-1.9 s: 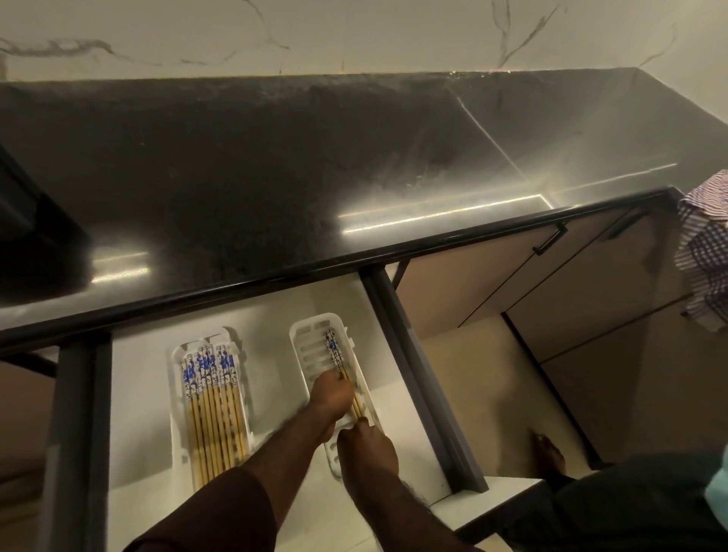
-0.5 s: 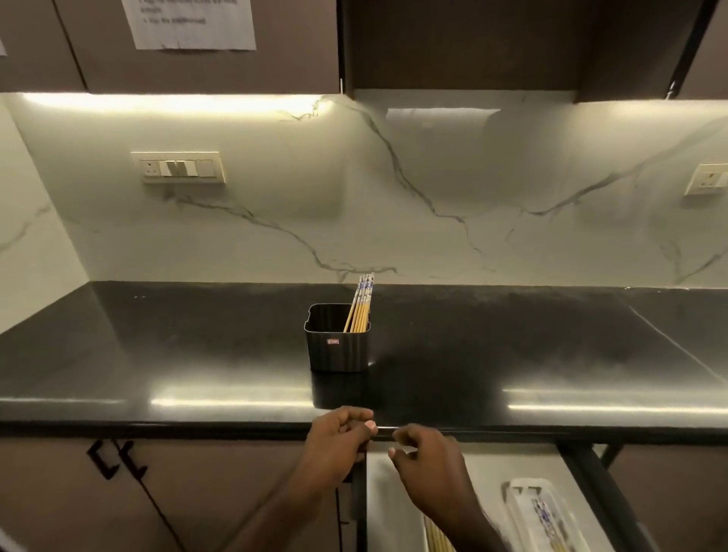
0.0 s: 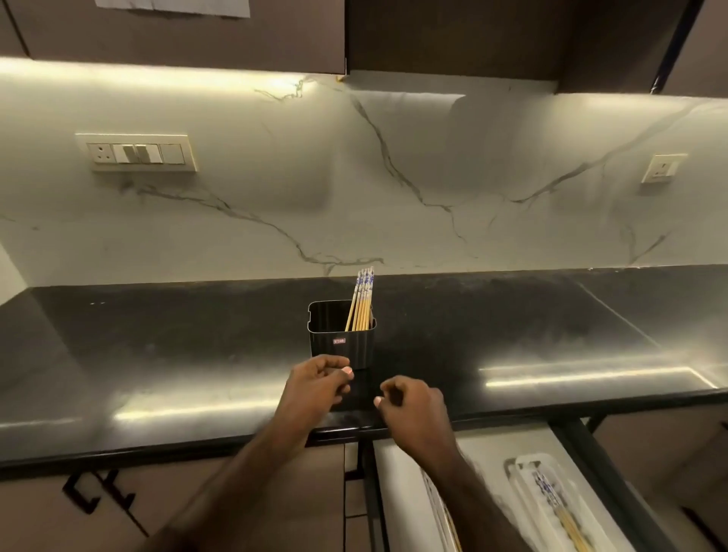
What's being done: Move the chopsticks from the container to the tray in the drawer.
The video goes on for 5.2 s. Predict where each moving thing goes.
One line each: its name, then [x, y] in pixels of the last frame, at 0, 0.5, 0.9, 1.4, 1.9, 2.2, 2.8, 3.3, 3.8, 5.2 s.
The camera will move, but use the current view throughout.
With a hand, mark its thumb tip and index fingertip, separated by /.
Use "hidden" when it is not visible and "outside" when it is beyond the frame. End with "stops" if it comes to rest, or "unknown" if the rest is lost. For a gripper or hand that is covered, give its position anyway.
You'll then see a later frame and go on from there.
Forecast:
bunch of wooden chopsticks with blue-white tops: [354, 308] [354, 308] [354, 308] [356, 311] [349, 303] [359, 270] [452, 326] [723, 419] outside [560, 529]
left hand: [346, 372]/[351, 365] [350, 337]/[353, 328] [355, 285]/[350, 271] [363, 294]/[352, 269] [355, 283]/[347, 264] [364, 245]/[362, 225] [455, 283]/[463, 284] outside outside [576, 517]/[578, 509]
right hand: [375, 398]/[376, 385] [373, 364]/[377, 352] [360, 321]/[363, 313] [364, 307]/[368, 300] [362, 306]/[366, 298] [351, 286]/[359, 278] [437, 343]/[423, 348] outside/[707, 513] outside outside

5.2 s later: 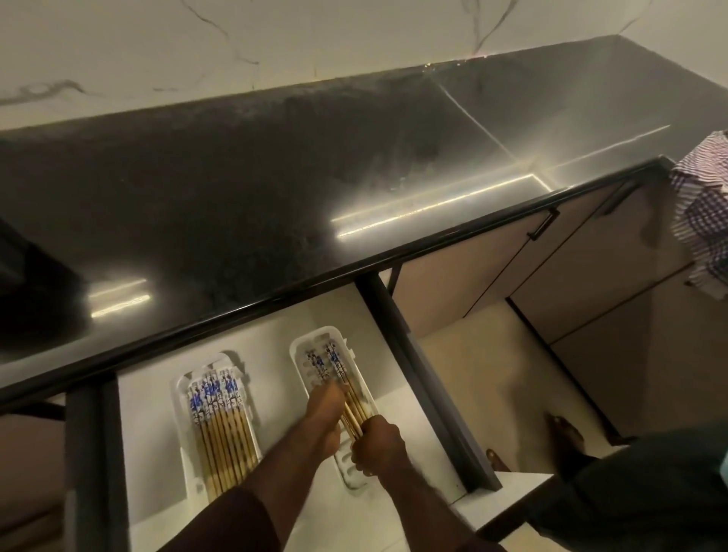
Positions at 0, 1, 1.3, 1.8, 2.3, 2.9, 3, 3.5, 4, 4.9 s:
bunch of wooden chopsticks with blue-white tops: [340, 398] [325, 405] [326, 405] [333, 419] stops
left hand: [344, 392]/[351, 381] [348, 393]/[355, 391] [354, 392]/[359, 394] [352, 389]/[358, 390] [342, 388]/[351, 387] [136, 431]/[172, 428] outside/[31, 432] outside outside outside
right hand: [353, 450]/[360, 435] [348, 439]/[354, 432] [348, 433]/[354, 432] [360, 444]/[361, 436] [356, 411]/[349, 400] [191, 451]/[183, 437] [65, 471]/[51, 453] outside outside outside

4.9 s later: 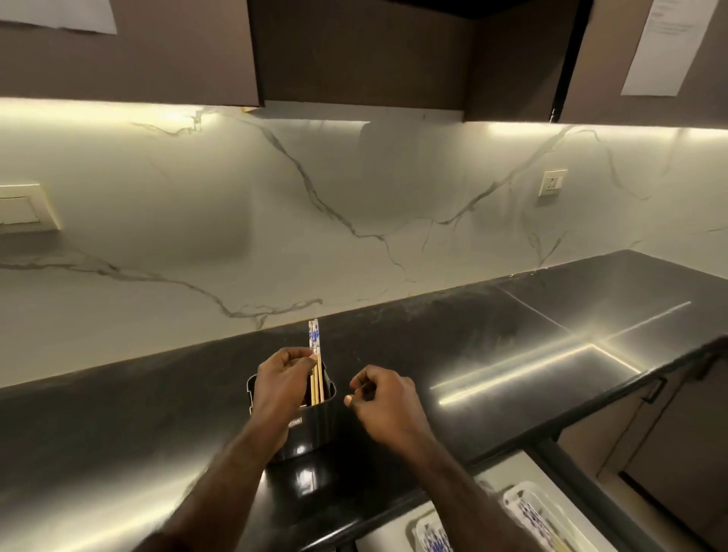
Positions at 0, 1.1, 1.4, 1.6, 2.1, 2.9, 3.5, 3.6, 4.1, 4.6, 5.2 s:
bunch of wooden chopsticks with blue-white tops: [316, 371] [314, 370] [314, 355] [312, 334] [334, 331] [613, 435] outside outside outside outside outside
left hand: [310, 357]/[314, 351] [318, 344]/[315, 335] [318, 323]/[317, 312] [316, 292]/[315, 281] [329, 276]/[330, 269] [609, 376]/[608, 369] outside outside [611, 517]/[620, 525] [582, 538]/[571, 538] [583, 546]/[576, 539]
right hand: [344, 397]/[347, 387] [316, 359]/[326, 343] [314, 360]/[315, 354] [307, 337]/[306, 331] [330, 365]/[324, 366] [641, 531]/[609, 517] outside outside outside outside outside

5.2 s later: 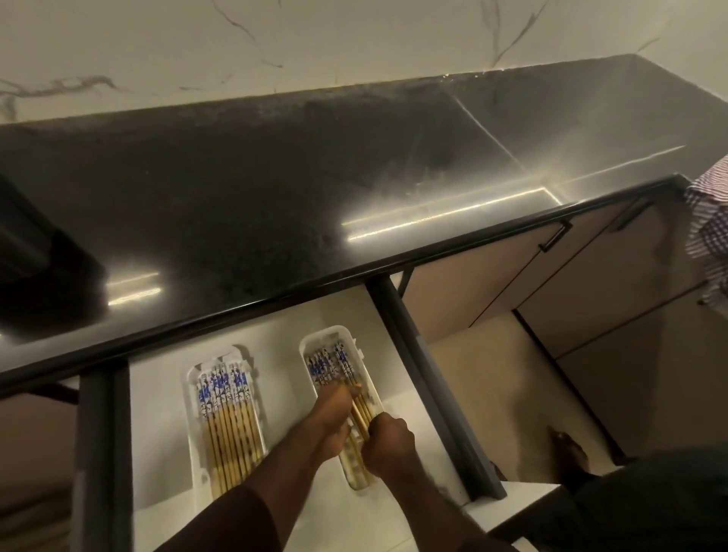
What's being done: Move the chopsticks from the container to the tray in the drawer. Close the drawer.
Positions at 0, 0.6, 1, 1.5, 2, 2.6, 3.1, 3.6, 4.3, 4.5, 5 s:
white-lined drawer with black handle: [293, 432] [293, 432] [293, 432] [293, 432] [293, 432] [293, 432] [293, 432] [293, 432] [288, 410] [280, 384] [270, 341]
left hand: [358, 391]/[362, 382] [364, 400]/[361, 392] [363, 399]/[361, 391] [365, 397]/[365, 392] [346, 408]/[355, 393] outside/[222, 518] outside outside outside outside [211, 477]/[167, 417]
right hand: [358, 443]/[366, 427] [354, 426]/[360, 425] [355, 430]/[364, 429] [360, 441]/[363, 426] [382, 432]/[384, 407] [364, 533]/[364, 464] outside outside outside/[325, 551] [322, 510]/[315, 508] [303, 443]/[302, 439]

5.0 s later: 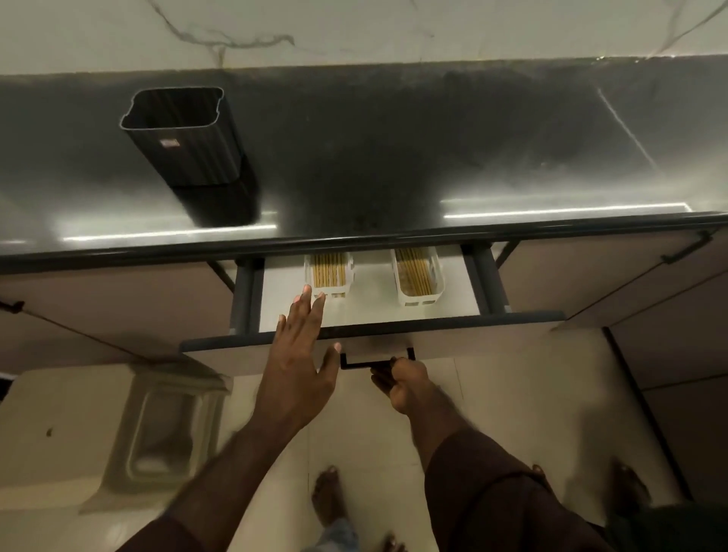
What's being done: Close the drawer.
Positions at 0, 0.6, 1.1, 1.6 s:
white-lined drawer with black handle: [372, 279] [369, 277] [367, 271] [367, 264]
left hand: [338, 346]/[319, 293] [324, 292]/[307, 242] [337, 278]/[317, 230] [340, 276]/[321, 227]
right hand: [386, 364]/[386, 362] [379, 303]/[375, 304] [377, 289]/[374, 288] [375, 282]/[371, 290]

